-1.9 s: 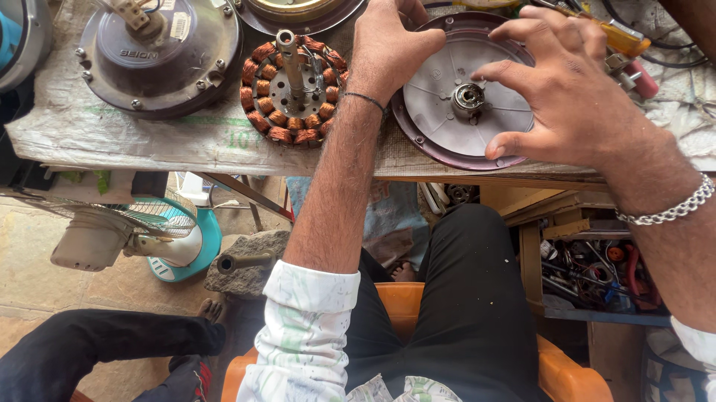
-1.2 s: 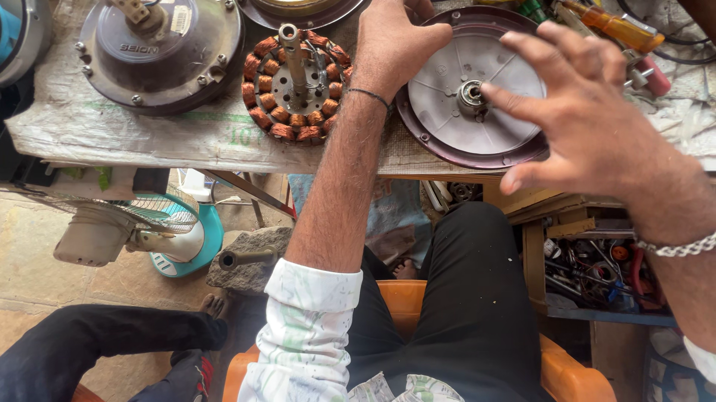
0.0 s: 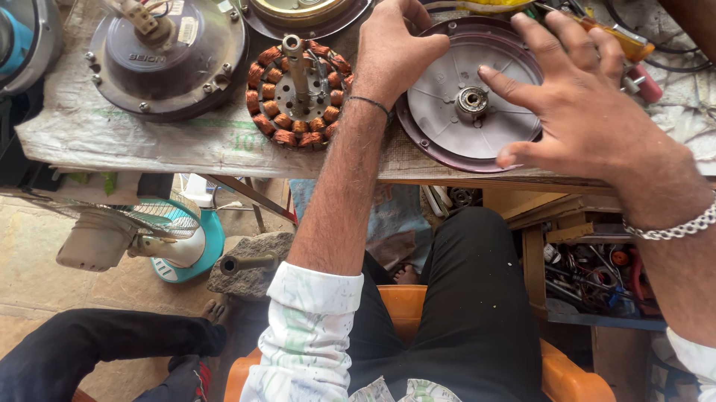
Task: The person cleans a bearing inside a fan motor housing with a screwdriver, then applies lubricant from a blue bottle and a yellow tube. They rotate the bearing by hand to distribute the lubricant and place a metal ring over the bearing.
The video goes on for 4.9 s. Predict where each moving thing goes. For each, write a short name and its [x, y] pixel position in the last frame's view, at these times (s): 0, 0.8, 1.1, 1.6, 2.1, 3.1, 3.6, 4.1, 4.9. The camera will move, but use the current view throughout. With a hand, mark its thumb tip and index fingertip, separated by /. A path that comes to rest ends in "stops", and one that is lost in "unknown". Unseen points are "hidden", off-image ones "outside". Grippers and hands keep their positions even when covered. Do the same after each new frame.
maroon motor housing with bearing: [473, 98] [472, 100] [474, 98] [472, 98] [471, 97] [473, 96] [479, 85] [475, 86] [500, 82]
left hand: [438, 43]/[423, 27] [437, 41]/[430, 13] [440, 44]/[430, 24] [437, 43]/[427, 27] [434, 43]/[426, 26] [434, 41]/[426, 24] [438, 28]/[422, 12] [416, 17]/[402, 26] unknown
right hand: [496, 168]/[488, 83] [510, 183]/[496, 85] [484, 192]/[478, 92] [486, 193]/[472, 95] [492, 200]/[485, 99] [495, 205]/[474, 85] [490, 177]/[543, 47] [481, 170]/[547, 49] [504, 147]/[592, 68]

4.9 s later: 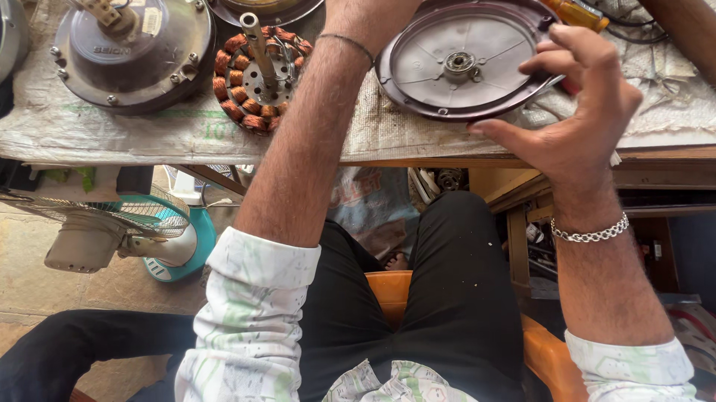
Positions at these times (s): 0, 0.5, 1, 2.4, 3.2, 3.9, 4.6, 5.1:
maroon motor housing with bearing: [464, 60] [456, 68] outside [447, 54] stops
yellowish metal rotor ring: [268, 1] [268, 1] [268, 1] outside [451, 44] stops
maroon round motor cover: [268, 10] [268, 10] [268, 10] [268, 10] [268, 10] [268, 10] outside outside
right hand: [473, 126]/[551, 42] [469, 140]/[547, 64] [534, 84]/outside [471, 125]/[554, 31] [535, 66]/[595, 18] [492, 75]/[552, 22] [490, 77]/[554, 23] [527, 43]/outside

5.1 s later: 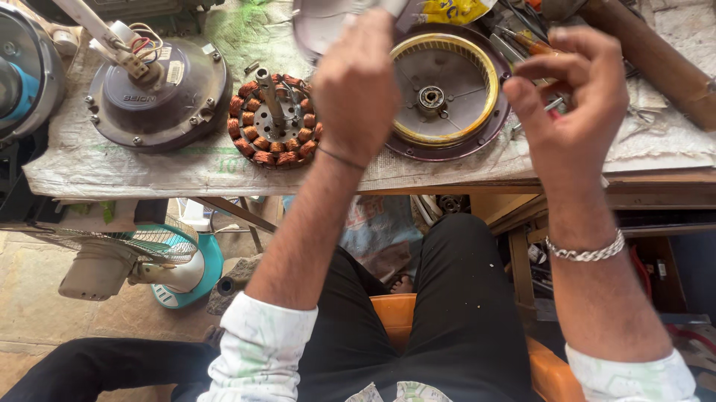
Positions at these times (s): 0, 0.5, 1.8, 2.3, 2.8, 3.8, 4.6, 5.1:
maroon round motor cover: [356, 16] [483, 6] [439, 43] [410, 34] [408, 12] [425, 2] [410, 9] [419, 8]
left hand: [376, 46]/[374, 28] [450, 54]/outside [422, 39]/[452, 21] [408, 38]/[432, 41] [399, 21]/[420, 29] [403, 21]/[432, 8] [398, 29]/[421, 23] [394, 26]/[421, 34]
right hand: [501, 83]/[549, 36] [529, 12]/outside [468, 103]/[461, 42] [469, 19]/[476, 39] outside outside/[516, 21] outside [462, 9]/[450, 1]

